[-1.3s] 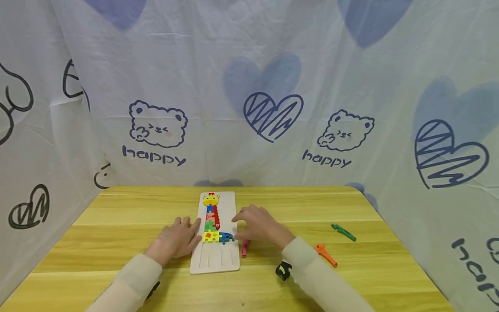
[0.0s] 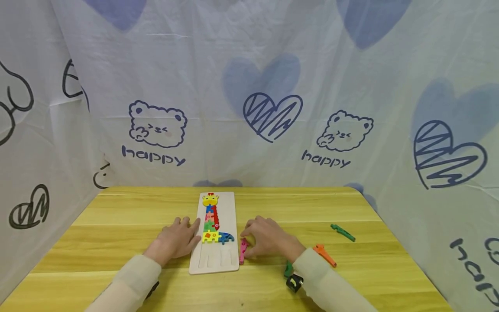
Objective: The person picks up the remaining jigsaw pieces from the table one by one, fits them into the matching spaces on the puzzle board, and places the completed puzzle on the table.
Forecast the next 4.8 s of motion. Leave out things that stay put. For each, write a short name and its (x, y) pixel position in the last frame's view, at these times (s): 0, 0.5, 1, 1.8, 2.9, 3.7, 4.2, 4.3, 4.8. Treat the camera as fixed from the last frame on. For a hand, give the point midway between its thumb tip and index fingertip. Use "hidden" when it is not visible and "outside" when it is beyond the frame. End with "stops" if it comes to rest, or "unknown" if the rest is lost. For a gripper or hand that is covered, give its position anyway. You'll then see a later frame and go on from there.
pink giraffe leg puzzle piece: (243, 250) (242, 252) (241, 251) (246, 249) (224, 249) (212, 252) (206, 252) stops
right hand: (240, 242) (239, 247) (237, 247) (241, 245) (221, 245) (210, 249) (204, 251) stops

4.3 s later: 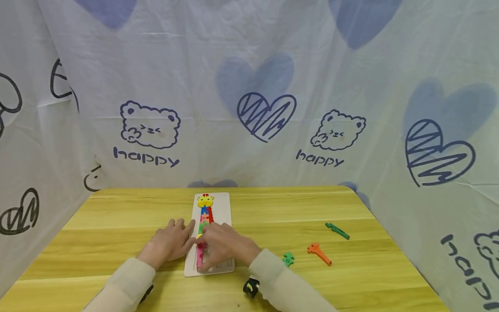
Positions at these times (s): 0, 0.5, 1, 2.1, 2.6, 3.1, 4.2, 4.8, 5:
right hand: (198, 253) (198, 252) (199, 254) (198, 252) (201, 251) (210, 245) (261, 249) (278, 264) (279, 265)

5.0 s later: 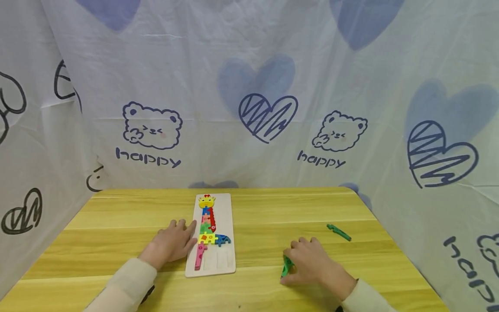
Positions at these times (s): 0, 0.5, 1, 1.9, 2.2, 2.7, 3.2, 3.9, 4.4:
green giraffe leg puzzle piece with wide top: (286, 266) (284, 263) (273, 258) (258, 256) (255, 256) (248, 255) (234, 253) (224, 253) (221, 254)
right hand: (280, 266) (275, 259) (265, 254) (251, 253) (248, 254) (241, 252) (227, 249) (217, 251) (216, 251)

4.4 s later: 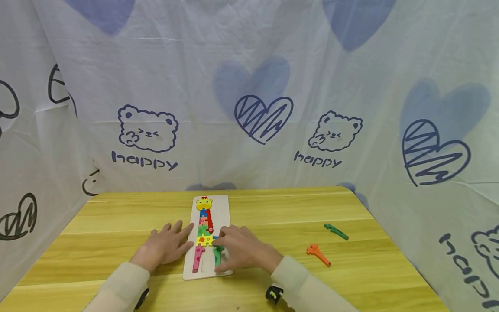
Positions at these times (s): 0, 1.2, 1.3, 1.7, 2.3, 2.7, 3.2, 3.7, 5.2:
green giraffe leg puzzle piece with wide top: (218, 256) (213, 256) (212, 256) (210, 257) (209, 258) stops
right hand: (213, 253) (208, 253) (208, 253) (205, 255) stops

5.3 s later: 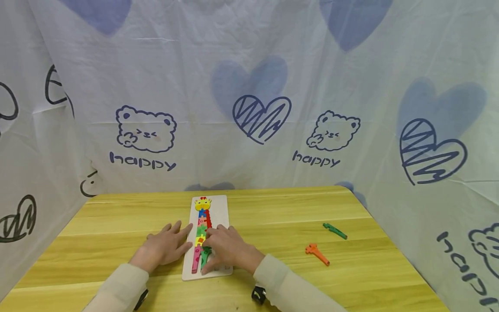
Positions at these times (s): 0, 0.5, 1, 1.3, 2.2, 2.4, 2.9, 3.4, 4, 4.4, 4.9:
right hand: (202, 255) (201, 255) (203, 256) (209, 256) (237, 245) (243, 244) (263, 241) (287, 242) (306, 252) stops

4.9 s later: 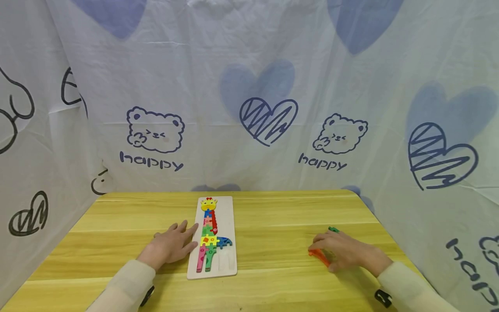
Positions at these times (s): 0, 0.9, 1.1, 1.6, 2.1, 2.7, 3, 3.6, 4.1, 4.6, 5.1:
orange giraffe leg puzzle piece: (320, 257) (276, 243) (269, 243) (257, 246) (247, 249) (239, 251) (236, 251) (227, 252) (223, 254) stops
right hand: (312, 255) (269, 242) (262, 241) (251, 245) (242, 248) (234, 249) (230, 249) (222, 250) (217, 253) stops

